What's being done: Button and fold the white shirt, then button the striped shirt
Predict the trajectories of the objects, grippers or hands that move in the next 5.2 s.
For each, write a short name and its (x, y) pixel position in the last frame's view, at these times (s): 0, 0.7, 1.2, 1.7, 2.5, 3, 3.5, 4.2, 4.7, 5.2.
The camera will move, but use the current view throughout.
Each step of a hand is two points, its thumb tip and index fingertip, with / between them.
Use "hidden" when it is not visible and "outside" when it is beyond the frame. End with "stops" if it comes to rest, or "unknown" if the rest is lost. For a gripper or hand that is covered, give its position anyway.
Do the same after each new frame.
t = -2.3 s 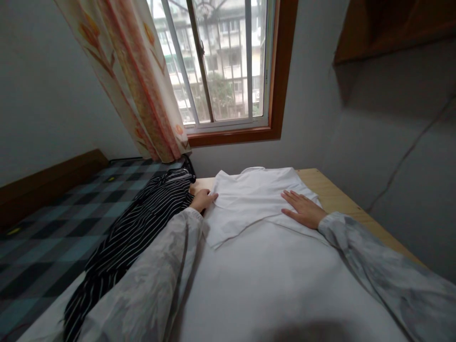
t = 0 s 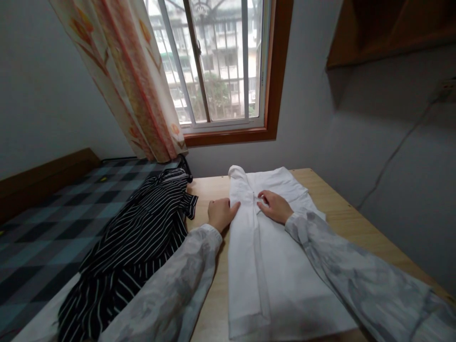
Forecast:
white shirt: (274, 233) (271, 225) (262, 223) (260, 221) (256, 217) (257, 219) (266, 219) (277, 237) (265, 227) (266, 232)
left hand: (239, 202)/(230, 209) (243, 202)/(235, 198) (241, 203)/(236, 203) (240, 203)/(235, 205) (240, 204)/(235, 205) (240, 204)/(235, 205) (238, 201)/(230, 199) (235, 197)/(227, 195) (230, 196)/(227, 199) (230, 195)/(228, 200)
right hand: (259, 203)/(259, 199) (247, 185)/(249, 180) (232, 174)/(236, 172) (243, 168)/(243, 168) unknown

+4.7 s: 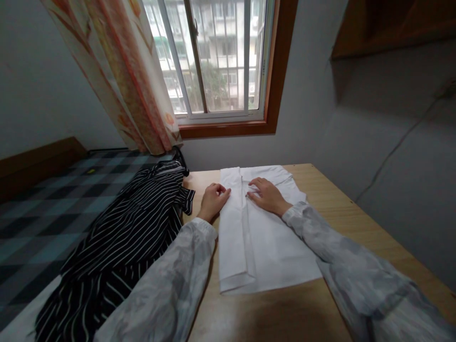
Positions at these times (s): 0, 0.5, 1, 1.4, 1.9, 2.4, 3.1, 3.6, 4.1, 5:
left hand: (229, 191)/(226, 194) (229, 190)/(226, 195) (233, 194)/(224, 187) (226, 189)/(221, 183) (224, 190)/(221, 185) (233, 195)/(223, 185) (235, 200)/(229, 188) (228, 199)/(226, 190) (249, 205)/(243, 192) (253, 228)/(253, 200)
right hand: (247, 193)/(247, 188) (239, 211)/(248, 216) (251, 208)/(263, 219) (249, 207)/(261, 217) (250, 227)/(260, 224) (248, 193)/(251, 190) (241, 185)/(244, 186) (254, 192)/(250, 188) (268, 198)/(265, 187) (289, 192)/(293, 197)

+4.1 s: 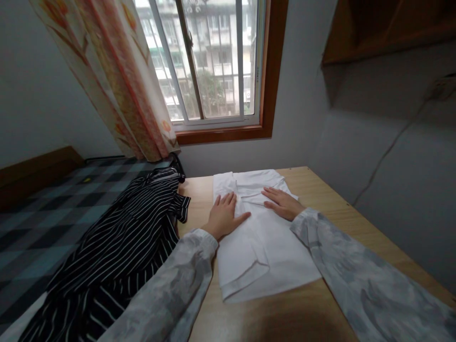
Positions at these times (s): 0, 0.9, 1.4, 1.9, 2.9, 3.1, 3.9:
white shirt: (261, 226) (264, 231) (265, 231) (247, 225) (249, 220) stops
left hand: (245, 211)/(239, 197) (249, 235)/(250, 205) (248, 243)/(252, 209) (230, 217)/(247, 208) (228, 203)/(230, 205) (227, 201)/(227, 202) (205, 206)/(206, 206)
right hand: (265, 203)/(261, 192) (285, 196)/(290, 201) (287, 186)/(286, 182) (301, 218)/(305, 214) (328, 214)/(329, 218) (327, 198)/(328, 199) (303, 188)/(298, 182)

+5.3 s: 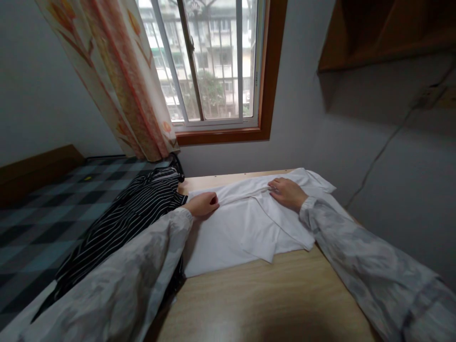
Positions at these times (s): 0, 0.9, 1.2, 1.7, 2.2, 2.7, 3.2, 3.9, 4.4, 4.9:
white shirt: (253, 217) (255, 222) (256, 216) (258, 213) (260, 206) (256, 200) stops
left hand: (218, 205)/(215, 205) (221, 232)/(222, 208) (217, 222)/(220, 201) (215, 258)/(223, 233) (209, 232)/(207, 235) (197, 210)/(194, 213) (190, 212)/(186, 216) (189, 206)/(189, 208) (222, 215)/(227, 209) (223, 217)/(223, 200)
right hand: (272, 192)/(270, 188) (278, 207)/(271, 195) (276, 214)/(270, 199) (298, 248)/(281, 220) (305, 225)/(299, 225) (297, 196)/(295, 194) (305, 195)/(304, 193) (309, 193)/(309, 194) (308, 194)/(307, 184) (293, 206)/(288, 194)

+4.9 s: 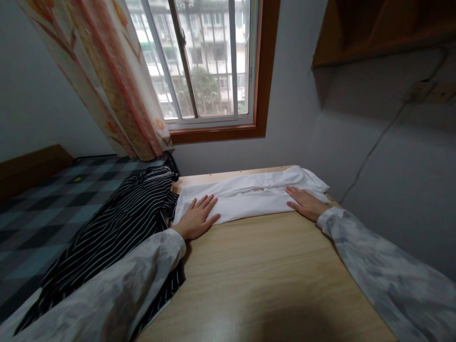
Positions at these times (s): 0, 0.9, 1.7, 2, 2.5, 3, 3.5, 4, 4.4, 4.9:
left hand: (219, 216)/(218, 200) (207, 209)/(204, 207) (232, 198)/(230, 200) (230, 195)/(228, 199) (235, 198)/(236, 198) (236, 205)/(231, 192) (224, 196)/(223, 194) (224, 198)/(218, 189) (225, 201)/(216, 191) (225, 202)/(216, 193)
right hand: (288, 203)/(284, 191) (303, 194)/(303, 187) (312, 192)/(312, 193) (311, 189)/(312, 189) (313, 189)/(314, 183) (322, 191)/(319, 188) (315, 189)/(319, 197) (319, 186)/(323, 194) (285, 190)/(285, 173) (244, 206)/(242, 192)

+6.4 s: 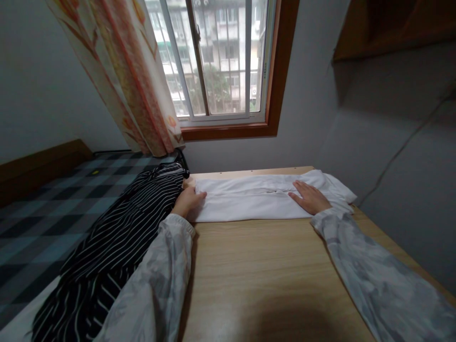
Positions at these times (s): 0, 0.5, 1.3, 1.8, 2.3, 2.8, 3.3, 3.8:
white shirt: (267, 198) (266, 197) (287, 194) (293, 195) stops
left hand: (205, 194)/(201, 197) (209, 192)/(201, 190) (228, 174)/(243, 179) (262, 222)/(262, 198) (245, 201)/(243, 194) (244, 198)/(241, 197) stops
right hand: (291, 194)/(293, 183) (284, 193)/(284, 181) (257, 182)/(243, 184) (259, 187)/(258, 187) (268, 181)/(268, 181) (274, 200)/(280, 200) (253, 216)/(253, 215) (253, 214)/(253, 216)

